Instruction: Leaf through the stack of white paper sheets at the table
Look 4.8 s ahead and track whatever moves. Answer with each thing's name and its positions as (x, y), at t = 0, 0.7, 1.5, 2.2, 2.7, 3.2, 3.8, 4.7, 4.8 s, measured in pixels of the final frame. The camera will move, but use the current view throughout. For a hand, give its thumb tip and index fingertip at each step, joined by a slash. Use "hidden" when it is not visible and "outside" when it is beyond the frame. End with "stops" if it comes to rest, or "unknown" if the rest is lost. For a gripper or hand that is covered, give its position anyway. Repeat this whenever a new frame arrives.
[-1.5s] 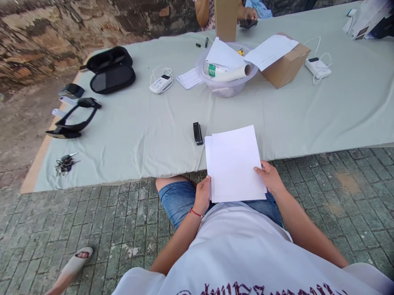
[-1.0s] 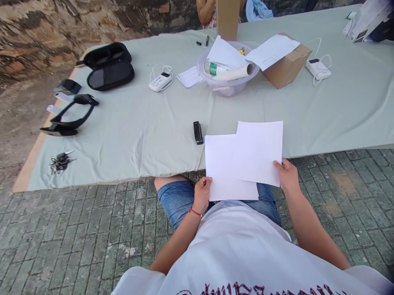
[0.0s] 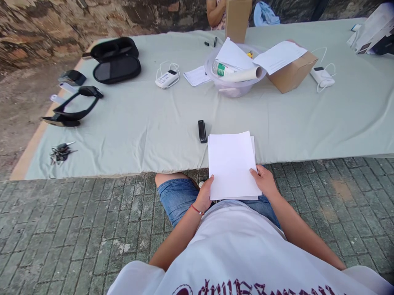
stack of white paper sheets: (233, 166) (235, 169) (234, 165) (235, 129) (232, 127) (238, 172) (239, 171) (247, 175) (248, 176)
left hand: (216, 176)/(221, 177) (217, 175)/(222, 173) (226, 171)/(226, 166) (221, 142)/(219, 128) (220, 138)/(221, 134) (224, 170)/(228, 170) (228, 169)/(230, 166) (235, 169)/(236, 167) (235, 169)/(236, 168)
right hand: (251, 170)/(253, 174) (252, 174)/(251, 170) (245, 168)/(244, 164) (246, 137)/(244, 122) (247, 138)/(244, 131) (254, 164)/(249, 163) (258, 160)/(253, 156) (235, 144)/(227, 143) (234, 144)/(222, 141)

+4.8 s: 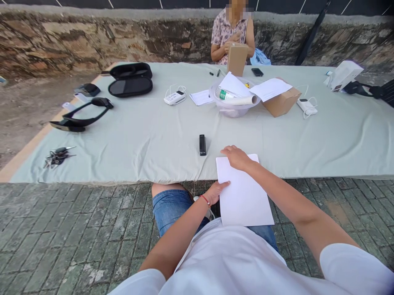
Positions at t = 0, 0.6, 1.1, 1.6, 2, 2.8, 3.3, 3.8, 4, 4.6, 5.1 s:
stack of white paper sheets: (244, 190) (243, 191) (243, 190) (243, 191) (243, 190) (243, 189) (242, 189) (233, 188) (232, 188) (233, 186) (230, 184)
left hand: (232, 182)/(233, 181) (232, 181)/(233, 181) (226, 179)/(230, 181) (223, 176)/(228, 178) (225, 177)/(229, 179) (229, 183)/(231, 183) (227, 182)/(230, 184) (219, 181)/(222, 184) (219, 181)/(222, 183) (219, 182)/(222, 181) (221, 185)/(221, 181)
right hand: (231, 158)/(220, 155) (225, 160)/(217, 161) (222, 158)/(220, 160) (222, 159)/(220, 161) (222, 160)/(218, 160) (222, 157)/(221, 161) (222, 156)/(220, 160) (242, 154)/(240, 158) (248, 156)/(244, 154) (251, 166)/(250, 172) (252, 165)/(246, 166)

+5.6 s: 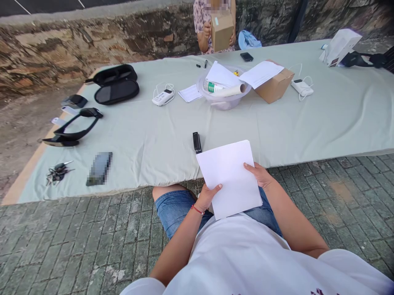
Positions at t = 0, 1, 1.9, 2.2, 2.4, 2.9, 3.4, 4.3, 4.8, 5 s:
stack of white paper sheets: (230, 179) (233, 182) (231, 182) (232, 182) (232, 182) (239, 183) (239, 183) (234, 182) stops
left hand: (220, 185)/(221, 178) (223, 186)/(224, 182) (217, 177)/(220, 180) (218, 178)/(221, 181) (217, 178)/(221, 181) (224, 179)/(229, 181) (225, 181)/(230, 183) (218, 179)/(223, 181) (216, 179)/(220, 181) (216, 179)/(220, 181)
right hand: (244, 164)/(238, 166) (245, 149)/(241, 148) (239, 147)/(235, 148) (238, 146)/(236, 149) (237, 147)/(237, 150) (231, 145)/(230, 149) (212, 154)/(218, 158) (231, 150)/(235, 154) (237, 149)/(236, 152) (237, 146)/(235, 149)

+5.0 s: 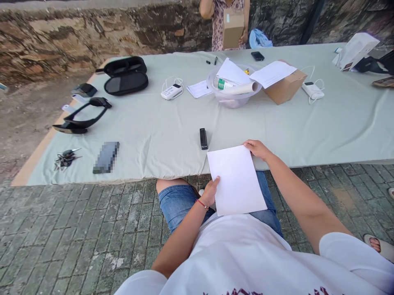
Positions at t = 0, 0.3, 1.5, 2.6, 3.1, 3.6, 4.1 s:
stack of white paper sheets: (235, 180) (232, 177) (234, 177) (227, 168) stops
left hand: (220, 176)/(223, 178) (217, 175)/(221, 177) (204, 156)/(206, 159) (201, 148)/(199, 146) (199, 145)/(199, 145) (204, 123)/(204, 121) (204, 125)/(198, 121)
right hand: (243, 145)/(241, 147) (240, 147)/(237, 149) (251, 176)/(246, 179) (240, 166)/(238, 169) (238, 167)/(236, 170) stops

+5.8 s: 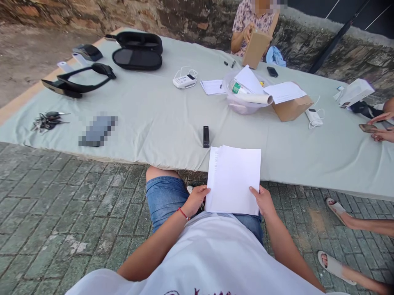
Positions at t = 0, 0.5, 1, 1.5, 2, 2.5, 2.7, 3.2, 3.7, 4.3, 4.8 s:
stack of white paper sheets: (234, 180) (234, 180) (241, 178) (235, 178) (243, 176) (235, 176) (234, 177) (241, 175) (243, 175) (232, 177) (233, 178)
left hand: (213, 188)/(211, 192) (210, 184)/(211, 184) (209, 184)/(210, 183) (213, 185)/(208, 189) (210, 184)/(205, 182) (211, 184)/(213, 187) (212, 186)/(209, 189) (212, 184)/(205, 189) (211, 185)/(205, 179) (209, 182)/(210, 187) (208, 182)/(207, 187)
right hand: (249, 188)/(249, 184) (249, 189)/(248, 186) (258, 187)/(258, 184) (248, 189)/(248, 186) (260, 185)/(261, 182) (248, 188)/(247, 185) (247, 189)/(246, 186) (257, 185)/(258, 182) (261, 185)/(261, 182) (247, 189)/(246, 186) (252, 187)/(252, 183)

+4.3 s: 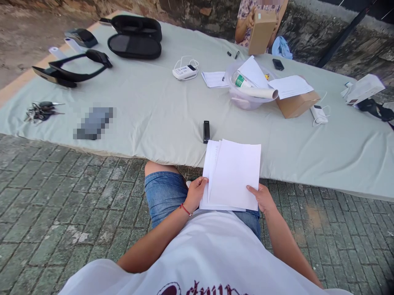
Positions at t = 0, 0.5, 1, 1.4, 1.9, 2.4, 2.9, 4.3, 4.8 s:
stack of white paper sheets: (232, 175) (233, 175) (235, 173) (227, 174) (234, 174) (230, 173) (225, 174) (226, 177) (255, 131)
left hand: (208, 178)/(209, 184) (207, 179)/(206, 184) (205, 176)/(201, 175) (208, 178)/(208, 182) (207, 177)/(207, 183) (205, 176)/(206, 181) (214, 183)/(214, 182) (216, 184)/(216, 181) (230, 144)/(230, 132)
right hand: (247, 186)/(245, 183) (252, 185)/(252, 181) (252, 185)/(250, 181) (246, 184)/(246, 185) (263, 182)/(261, 186) (255, 182)/(252, 185) (246, 184)/(245, 183) (237, 181)/(235, 177) (257, 151)/(259, 138)

